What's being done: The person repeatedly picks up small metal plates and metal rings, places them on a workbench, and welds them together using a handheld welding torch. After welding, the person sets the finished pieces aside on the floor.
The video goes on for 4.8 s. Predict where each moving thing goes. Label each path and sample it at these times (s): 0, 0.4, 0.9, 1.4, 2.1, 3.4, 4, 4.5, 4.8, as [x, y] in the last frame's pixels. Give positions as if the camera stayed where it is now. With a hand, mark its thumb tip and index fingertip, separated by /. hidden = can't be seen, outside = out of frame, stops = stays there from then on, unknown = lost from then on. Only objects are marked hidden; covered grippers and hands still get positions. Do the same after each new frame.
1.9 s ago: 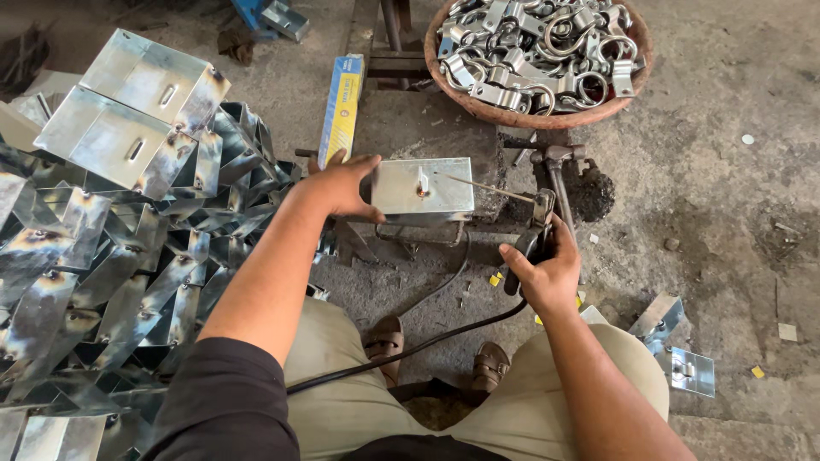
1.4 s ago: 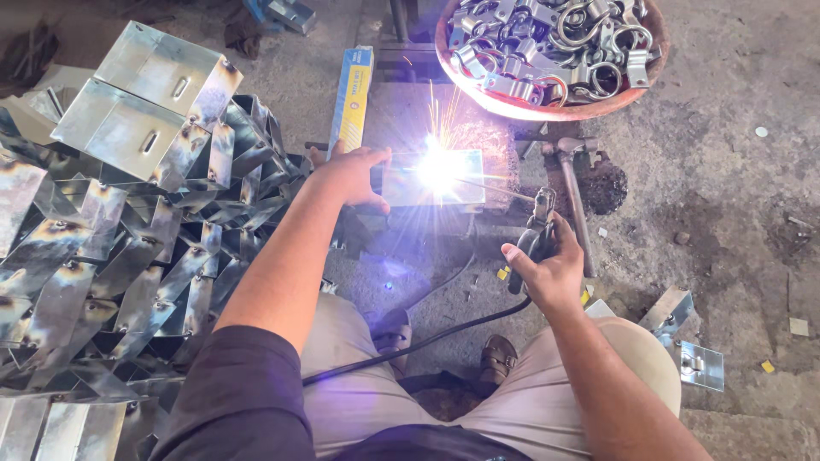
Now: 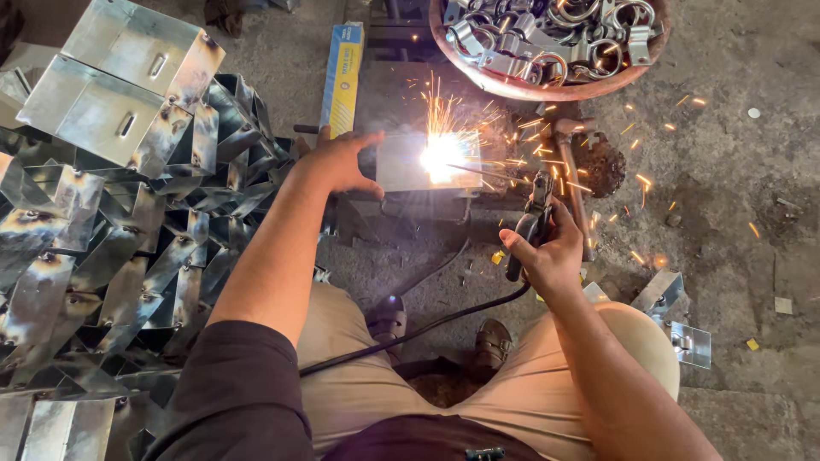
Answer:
handheld welding torch with electrode and cable: [532, 224] [526, 221] [298, 293] [287, 264] [285, 263] [287, 265] [305, 261] [759, 369] [745, 389]
folded metal plate with slot: [429, 161] [423, 161] [404, 166] [404, 166] [404, 166] [404, 166] [404, 166] [443, 157] [449, 145]
left hand: [377, 200]/[376, 135] [384, 202]/[364, 130] [458, 286]/[459, 273] [460, 289]/[463, 280] [461, 295]/[463, 273] [465, 288]/[466, 274] [464, 288]/[463, 269] [423, 201]/[397, 140] [416, 189]/[395, 112]
right hand: [505, 232]/[529, 202] [544, 210]/[555, 194] [411, 288]/[418, 244] [400, 272]/[399, 231] [407, 268]/[400, 227] [412, 267]/[405, 228] [461, 237]/[475, 201] [819, 355]/[784, 346] [692, 377]/[659, 369]

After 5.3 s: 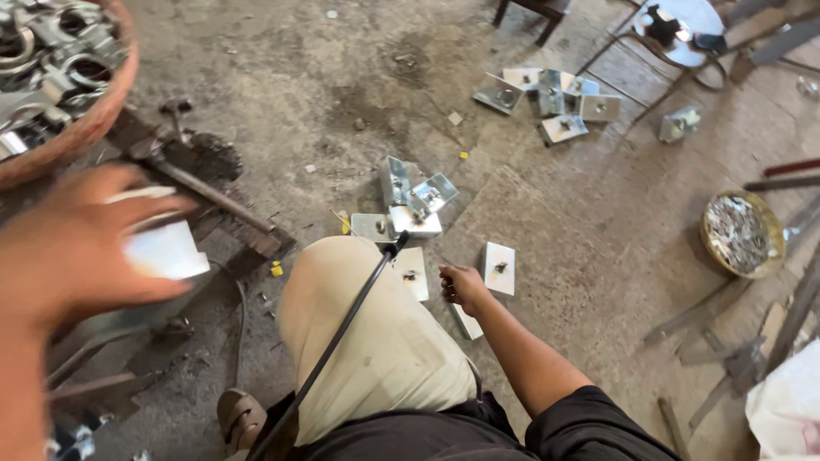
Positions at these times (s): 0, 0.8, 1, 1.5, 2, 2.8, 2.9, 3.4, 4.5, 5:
folded metal plate with slot: [160, 250] [523, 231] stops
folded metal plate with slot: hidden hidden hidden hidden outside [24, 366] [46, 357] [81, 361] stops
left hand: [168, 285]/[163, 208] [90, 418]/[83, 377] outside outside outside [48, 436]/[46, 436] [87, 422]/[82, 419] [80, 235]/[58, 223] [104, 128]/[47, 117] [96, 141]/[53, 134]
right hand: [441, 267]/[444, 277] [454, 192]/[453, 199] [376, 173]/[376, 182] [193, 239]/[200, 243] [210, 270]/[216, 270] [179, 300]/[185, 296] [180, 309]/[184, 303] [155, 360]/[149, 339] [153, 336]/[150, 317] [152, 332]/[150, 314]

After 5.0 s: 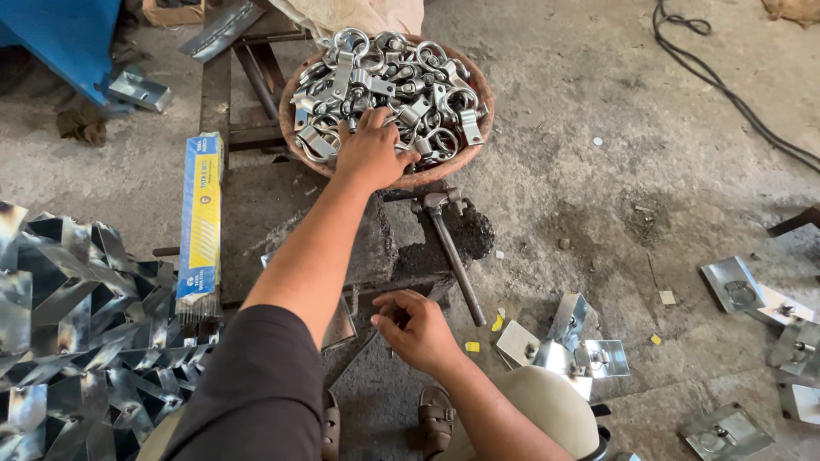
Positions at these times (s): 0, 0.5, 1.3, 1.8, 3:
metal ring with bracket: hidden [385, 71] [289, 269] [310, 265] [309, 259]
metal-handled hammer: [451, 250] [451, 250] [443, 237] [441, 230] [338, 334]
left hand: [416, 156]/[392, 138] [389, 69]/[383, 86] [289, 245]/[286, 244] [305, 244]/[307, 244] [312, 242]/[306, 237]
right hand: [377, 319]/[380, 303] [386, 308]/[390, 291] [439, 276]/[463, 241] [458, 293]/[457, 292] [413, 361]/[420, 349]

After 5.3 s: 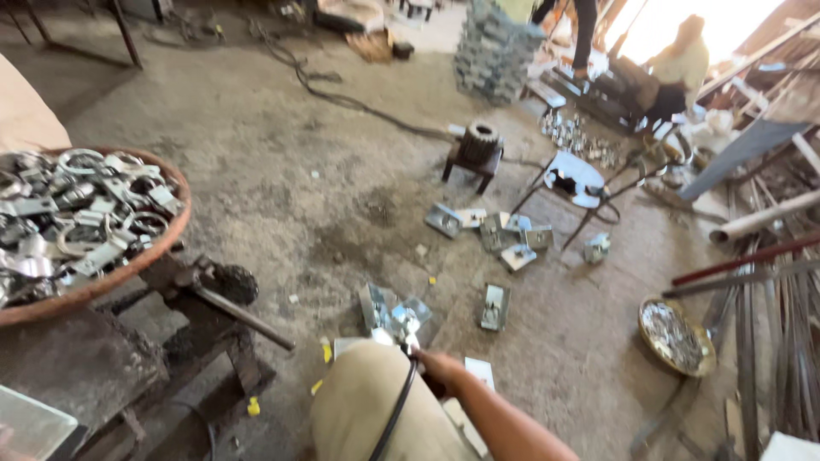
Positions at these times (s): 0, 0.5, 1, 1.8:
handheld welding torch with electrode and cable: [413, 355] [345, 271] [278, 303] [173, 370]
folded metal plate with slot: hidden hidden [24, 400] outside
right hand: [408, 349]/[406, 371] [353, 282]/[359, 258] [275, 285]/[271, 291] [156, 417]/[175, 374]

